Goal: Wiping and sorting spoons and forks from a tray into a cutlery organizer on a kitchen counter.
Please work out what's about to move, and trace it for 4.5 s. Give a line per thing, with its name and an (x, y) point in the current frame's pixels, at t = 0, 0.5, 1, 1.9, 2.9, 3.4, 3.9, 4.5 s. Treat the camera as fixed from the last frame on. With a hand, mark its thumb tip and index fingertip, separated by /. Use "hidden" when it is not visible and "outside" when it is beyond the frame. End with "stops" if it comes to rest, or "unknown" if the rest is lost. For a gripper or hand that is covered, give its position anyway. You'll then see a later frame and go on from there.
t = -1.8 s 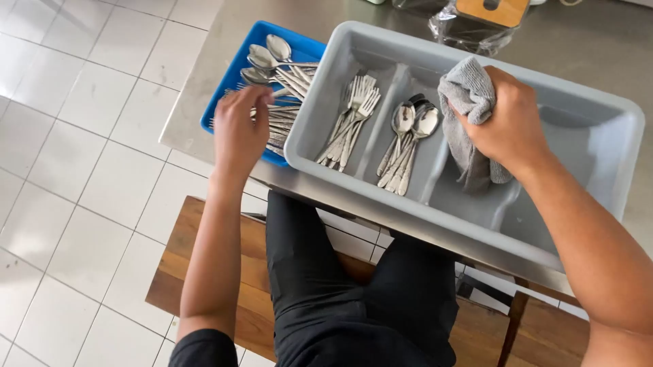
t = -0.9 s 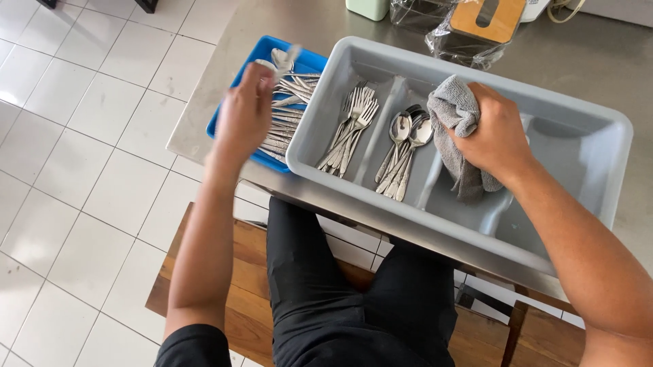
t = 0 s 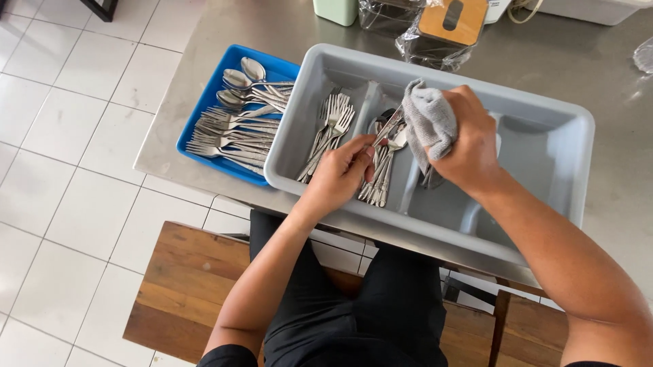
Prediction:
grey cloth: (428, 124) (404, 136) (391, 168) (398, 144) (400, 142) (384, 167) (394, 146) (396, 151)
steel fork: (379, 141) (370, 155) (378, 141) (372, 145) (370, 149) (376, 141) (372, 146) (374, 149)
left hand: (368, 151)/(379, 143) (370, 166)/(377, 153) (377, 177)/(369, 129) (370, 175)/(369, 134) (372, 175)/(373, 141) (378, 183)/(376, 132) (370, 176)/(372, 135) (376, 180)/(374, 146)
right hand: (420, 115)/(426, 102) (400, 145)/(404, 128) (384, 175)/(377, 150) (394, 145)/(396, 132) (398, 144)/(397, 129) (380, 174)/(381, 155) (394, 155)/(393, 138) (392, 159)/(392, 140)

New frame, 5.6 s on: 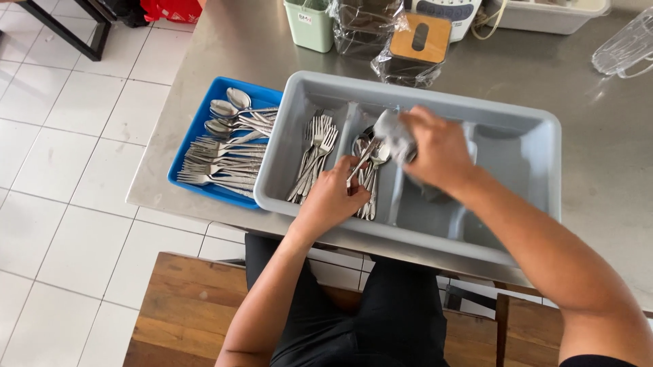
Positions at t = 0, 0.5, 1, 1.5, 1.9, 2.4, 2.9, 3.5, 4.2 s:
grey cloth: (396, 139) (379, 165) (380, 157) (392, 140) (392, 141) (374, 165) (391, 140) (376, 162) (390, 147)
left hand: (360, 192)/(364, 167) (362, 191)/(359, 173) (360, 191)/(361, 174) (363, 193)/(363, 178) stops
right hand: (400, 149)/(396, 126) (383, 172)/(374, 153) (385, 165)/(381, 145) (396, 152)/(393, 125) (395, 153)/(392, 126) (382, 175)/(372, 149) (395, 153)/(390, 124) (383, 174)/(375, 146) (389, 160)/(386, 130)

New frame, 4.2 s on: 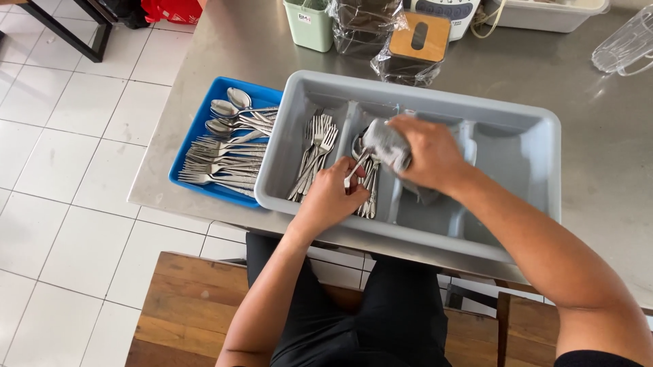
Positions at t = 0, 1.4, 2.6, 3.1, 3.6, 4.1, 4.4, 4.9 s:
grey cloth: (389, 146) (385, 146) (407, 127) (431, 120) (438, 114) (436, 116) (411, 131) (400, 136)
steel fork: (356, 168) (355, 166) (358, 165) (353, 135) (355, 134) (363, 140) (364, 146) (365, 156)
left hand: (358, 190)/(361, 178) (359, 189)/(359, 179) (361, 192)/(358, 145) (342, 165)/(365, 165) (344, 160)/(358, 162) (346, 163)/(359, 173) (346, 168)/(360, 176) (367, 179)/(364, 179)
right hand: (389, 159)/(385, 129) (387, 161)/(382, 133) (399, 135)/(403, 117) (417, 108)/(430, 102) (419, 95)/(436, 93) (415, 96)/(436, 96) (391, 121)/(405, 119) (396, 136)/(397, 123)

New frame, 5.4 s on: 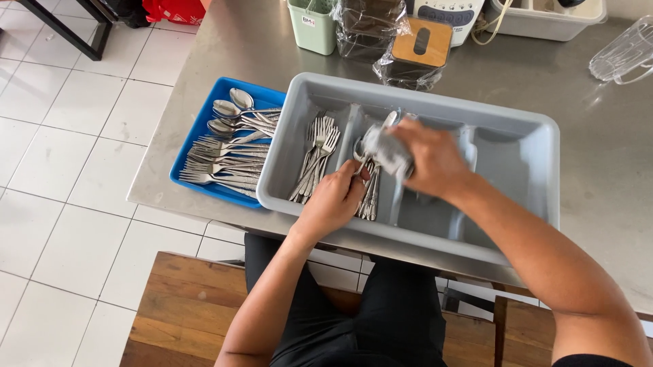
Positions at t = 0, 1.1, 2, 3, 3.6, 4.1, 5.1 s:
left hand: (359, 183)/(367, 179) (364, 193)/(356, 185) stops
right hand: (391, 162)/(386, 141) (390, 156)/(385, 139) (384, 169)/(382, 144) (397, 153)/(395, 126) (390, 151)/(389, 129) (391, 159)/(390, 135) (388, 153)/(390, 135)

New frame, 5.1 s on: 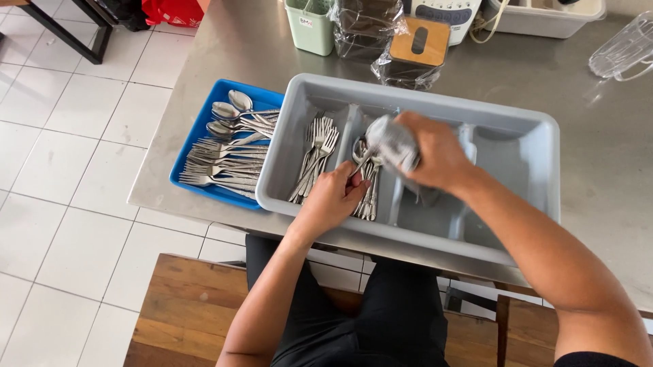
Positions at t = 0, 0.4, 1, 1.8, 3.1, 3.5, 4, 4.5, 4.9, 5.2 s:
grey cloth: (394, 145) (401, 131) (388, 146) (390, 143) (371, 166) (393, 156) (391, 151) (419, 127) (414, 129) (402, 139)
steel fork: (363, 161) (363, 157) (361, 159) (362, 160) (358, 165) (362, 169) (346, 157) (311, 152) (335, 141) (358, 152)
left hand: (366, 189)/(354, 189) (365, 187)/(353, 187) (364, 186)/(352, 186) (366, 189)/(353, 189) (358, 191)/(349, 146) (366, 191)/(360, 154) (353, 169)/(360, 150) (306, 140)/(326, 156) (332, 154)/(350, 150) (355, 168)/(371, 162)
right hand: (387, 154)/(388, 135) (395, 135)/(398, 123) (388, 149)/(383, 137) (393, 148)/(386, 130) (372, 172)/(370, 154) (396, 165)/(387, 142) (375, 156)/(387, 150) (399, 117)/(415, 107) (396, 119)/(410, 112) (393, 131)/(398, 123)

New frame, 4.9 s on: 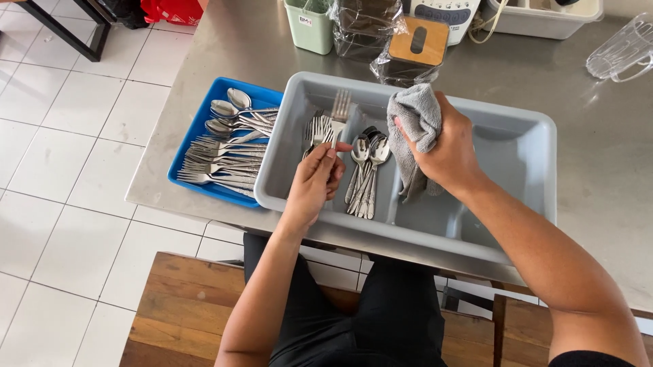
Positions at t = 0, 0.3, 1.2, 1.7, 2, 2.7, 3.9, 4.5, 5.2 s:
grey cloth: (413, 127) (402, 138) (385, 144) (385, 147) (385, 147) (389, 143) (383, 145) (379, 155) (381, 158)
steel fork: (335, 139) (357, 150) (362, 156) (364, 157) (364, 160) (366, 158) (364, 159) (364, 162) (364, 164)
left hand: (331, 152)/(349, 148) (354, 167)/(370, 160) (357, 170)/(370, 173) (358, 174)/(372, 177) stops
right hand: (395, 117)/(409, 111) (392, 130)/(398, 121) (387, 146)/(380, 129) (386, 154)/(381, 138) (388, 157)/(381, 134) (393, 150)/(387, 131) (387, 157)/(384, 133) (380, 161)/(376, 138) (387, 171)/(373, 143)

